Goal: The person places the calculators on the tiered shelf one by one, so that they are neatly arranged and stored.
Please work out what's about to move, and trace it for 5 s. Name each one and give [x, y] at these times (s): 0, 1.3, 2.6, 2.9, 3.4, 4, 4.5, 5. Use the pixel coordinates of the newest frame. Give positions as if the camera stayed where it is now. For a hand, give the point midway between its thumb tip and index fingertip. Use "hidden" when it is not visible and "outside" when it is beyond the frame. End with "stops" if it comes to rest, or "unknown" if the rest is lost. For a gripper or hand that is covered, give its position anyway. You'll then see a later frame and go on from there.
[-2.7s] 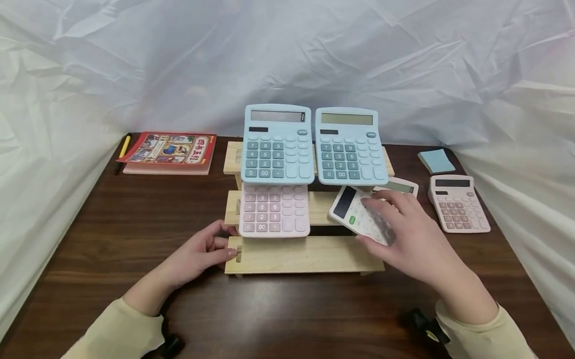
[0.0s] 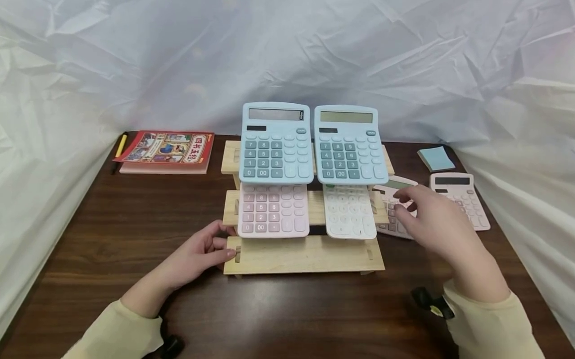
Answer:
pink desktop calculator: [394, 205] [395, 206] [408, 207] [422, 232] [422, 283] [348, 287] [315, 276] [302, 270]
right hand: [397, 203] [382, 211] [404, 201] [418, 225] [414, 287] [341, 299] [309, 296] [294, 279]

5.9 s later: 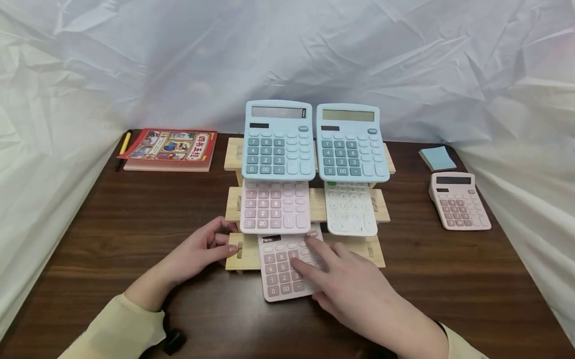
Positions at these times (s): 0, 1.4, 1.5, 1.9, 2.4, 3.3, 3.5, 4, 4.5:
pink desktop calculator: [291, 258] [275, 246] stops
pink desktop calculator: [460, 200] [460, 200] [460, 200] [460, 200] [460, 200] [452, 203] [451, 204] [446, 212] [429, 271]
right hand: [303, 281] [305, 299] [316, 300] [407, 250] [464, 176] [451, 207] [451, 205] [446, 211] [427, 280]

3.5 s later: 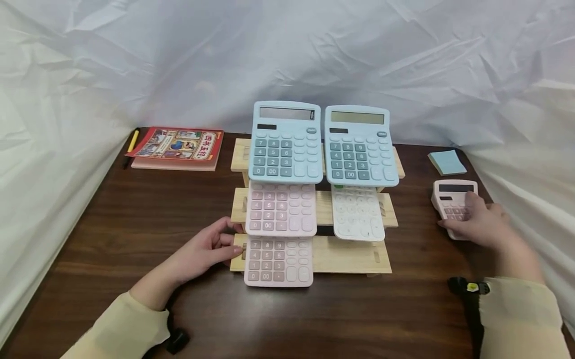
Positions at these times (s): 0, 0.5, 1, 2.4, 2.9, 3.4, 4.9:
pink desktop calculator: [462, 209] [456, 218] [440, 280] [373, 277] [366, 279] [355, 269] [350, 260]
right hand: [460, 210] [456, 217] [436, 287] [367, 287] [369, 294] [363, 286] [361, 276]

